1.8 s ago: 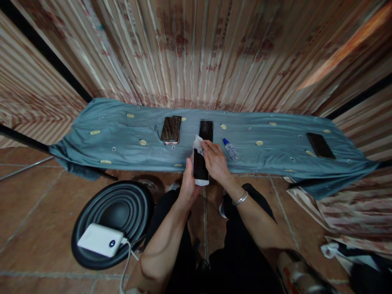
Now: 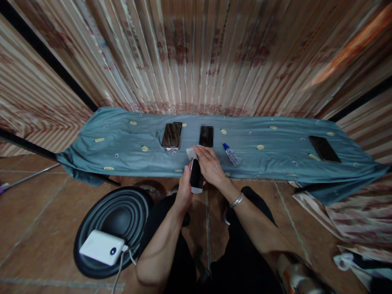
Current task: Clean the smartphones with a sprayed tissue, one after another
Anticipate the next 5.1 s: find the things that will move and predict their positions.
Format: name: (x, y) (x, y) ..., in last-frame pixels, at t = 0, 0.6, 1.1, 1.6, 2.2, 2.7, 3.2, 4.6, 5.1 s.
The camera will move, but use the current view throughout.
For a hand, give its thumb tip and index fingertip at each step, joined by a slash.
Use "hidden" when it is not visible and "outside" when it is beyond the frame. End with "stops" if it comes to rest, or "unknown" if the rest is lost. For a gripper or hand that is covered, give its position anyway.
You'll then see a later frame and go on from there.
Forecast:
white smartphone: (197, 173) (196, 169) (189, 165) (190, 163) (188, 165) (187, 167) (200, 177) stops
white tissue: (192, 154) (203, 151) (198, 167) (198, 178) (195, 175) (188, 178) (198, 163) (202, 157) (198, 158)
left hand: (188, 164)/(196, 159) (184, 162)/(195, 157) (176, 160)/(187, 154) (185, 160)/(188, 157) (194, 162)/(190, 162) (183, 160)/(196, 161) (198, 166)/(202, 167) (198, 165)/(207, 165) (199, 165)/(204, 164)
right hand: (200, 157)/(191, 147) (203, 154)/(200, 151) (196, 167)/(194, 167) (198, 178)/(195, 178) (199, 183)/(194, 176) (195, 187)/(189, 173) (203, 177)/(195, 163) (207, 169)/(200, 154) (204, 171)/(195, 160)

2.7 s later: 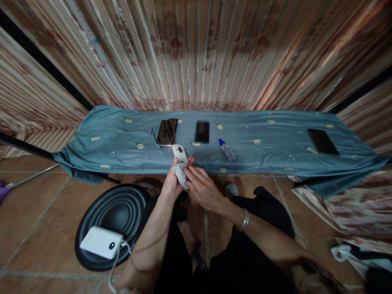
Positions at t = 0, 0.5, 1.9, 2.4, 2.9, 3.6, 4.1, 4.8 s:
white smartphone: (181, 163) (193, 174) (196, 175) (194, 175) (191, 176) (190, 170) (184, 168) (184, 166)
white tissue: (181, 175) (191, 159) (195, 153) (191, 154) (188, 155) (193, 160) (191, 171) (181, 184)
left hand: (177, 157)/(189, 158) (191, 162)/(196, 163) (191, 162)/(201, 161) (191, 162)/(198, 160) (193, 163)/(198, 165) (181, 161)/(194, 156) (175, 159)/(190, 157) (173, 158)/(190, 160)
right hand: (188, 183)/(182, 169) (196, 173)/(188, 159) (200, 165)/(193, 150) (197, 167)/(188, 156) (196, 168)/(188, 157) (199, 167)/(191, 157) (196, 180)/(187, 171) (189, 190)/(180, 183)

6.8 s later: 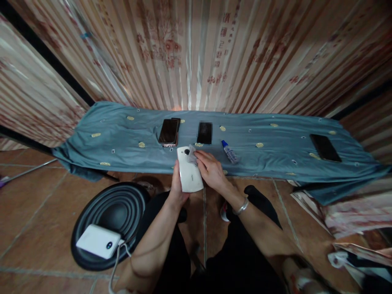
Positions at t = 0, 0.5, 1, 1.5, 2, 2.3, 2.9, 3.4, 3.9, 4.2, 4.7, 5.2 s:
white smartphone: (189, 169) (185, 167) (184, 166) (185, 166) (192, 172) (196, 176) (199, 176) (199, 175) (196, 172) (193, 169) (188, 167) (188, 168)
white tissue: (192, 155) (191, 171) (191, 181) (183, 186) (190, 168) (194, 158) (203, 154) (206, 156) (202, 159) (199, 165) (203, 185) (198, 182)
left hand: (178, 161)/(191, 156) (173, 158)/(188, 157) (173, 158)/(191, 156) (175, 158)/(193, 164) unknown
right hand: (198, 160)/(191, 153) (197, 176)/(189, 170) (197, 187)/(189, 180) (192, 193)/(180, 185) (196, 176)/(186, 167) (198, 167)/(189, 156) (207, 160)/(199, 148) (208, 160)/(199, 153) (205, 163)/(197, 157) (204, 168)/(194, 163) (203, 184)/(197, 176) (200, 187)/(195, 183)

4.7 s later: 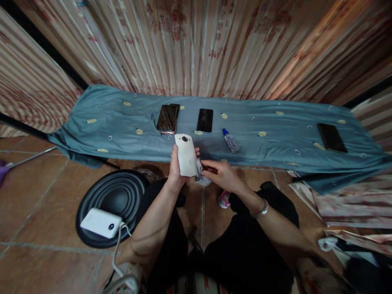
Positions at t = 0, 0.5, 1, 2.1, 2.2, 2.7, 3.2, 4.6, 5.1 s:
white smartphone: (186, 155) (186, 157) (186, 156) (192, 161) (189, 160) (196, 164) (192, 159) (193, 161) (194, 162)
white tissue: (201, 173) (196, 169) (182, 169) (189, 155) (186, 155) (194, 143) (196, 148) (193, 145) (192, 145)
left hand: (175, 145)/(194, 145) (176, 147)/(193, 145) (176, 148)/(194, 148) (183, 150)/(194, 148) (180, 150)/(192, 148) (187, 151)/(198, 144) (182, 148)/(196, 144) (185, 148)/(196, 143) (188, 150)/(194, 146)
right hand: (201, 172)/(195, 164) (197, 174)/(192, 171) (188, 176)/(176, 170) (194, 161)/(183, 153) (192, 164)/(182, 155) (198, 151)/(189, 142) (199, 154)/(191, 146) (197, 159)/(187, 145) (198, 157)/(188, 144)

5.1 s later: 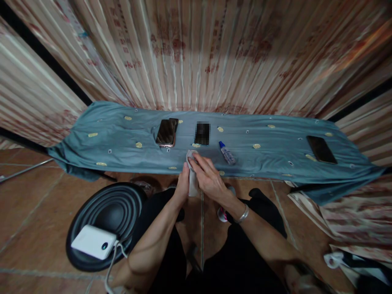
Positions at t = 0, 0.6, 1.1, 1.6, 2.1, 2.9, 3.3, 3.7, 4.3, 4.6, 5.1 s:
white smartphone: (192, 175) (195, 175) (190, 171) (184, 168) (186, 169) (192, 172) (197, 177) (188, 171) (185, 169) (191, 171) (197, 174)
white tissue: (190, 158) (201, 156) (197, 162) (195, 179) (186, 185) (188, 173) (193, 159) (185, 172) (191, 173) (196, 164) (196, 152)
left hand: (186, 163)/(192, 158) (188, 163)/(198, 161) (180, 160)/(193, 157) (173, 158)/(190, 155) (175, 159)/(194, 159) (180, 162)/(195, 160) (189, 164)/(198, 158) (179, 162)/(193, 161) (174, 159)/(193, 159) (182, 159)/(195, 158) (188, 162)/(198, 156)
right hand: (196, 170)/(187, 158) (205, 162)/(196, 154) (200, 167)/(192, 159) (199, 184)/(190, 180) (194, 192)/(182, 186) (193, 180)/(184, 172) (199, 167)/(190, 157) (193, 181)/(182, 173) (198, 183)/(188, 173) (201, 171)/(192, 161) (200, 160)/(192, 150)

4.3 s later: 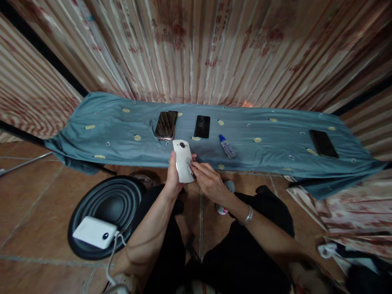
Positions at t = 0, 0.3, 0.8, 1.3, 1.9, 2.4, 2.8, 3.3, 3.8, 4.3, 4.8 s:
white smartphone: (184, 162) (191, 164) (196, 167) (195, 168) (196, 168) (190, 164) (184, 159) (181, 159) (191, 163) (196, 161) (202, 152)
white tissue: (190, 166) (196, 157) (196, 144) (193, 144) (193, 147) (185, 159) (183, 173) (189, 163) (195, 156) (202, 147) (214, 153)
left hand: (173, 151)/(192, 152) (181, 152)/(194, 151) (187, 155)/(197, 149) (187, 156)/(195, 149) (189, 156)/(195, 148) (180, 153)/(193, 150) (174, 150)/(195, 160) (169, 150)/(192, 149) (183, 150)/(196, 150) (198, 154)/(196, 149) (198, 146)/(195, 141)
right hand: (197, 175)/(187, 166) (201, 164)/(191, 154) (200, 153)/(192, 143) (198, 151)/(190, 142) (198, 155)/(189, 144) (192, 168)/(183, 160) (189, 181)/(179, 173) (196, 173)/(186, 166) (198, 160)/(190, 153) (200, 143)/(195, 143) (211, 139)/(208, 147)

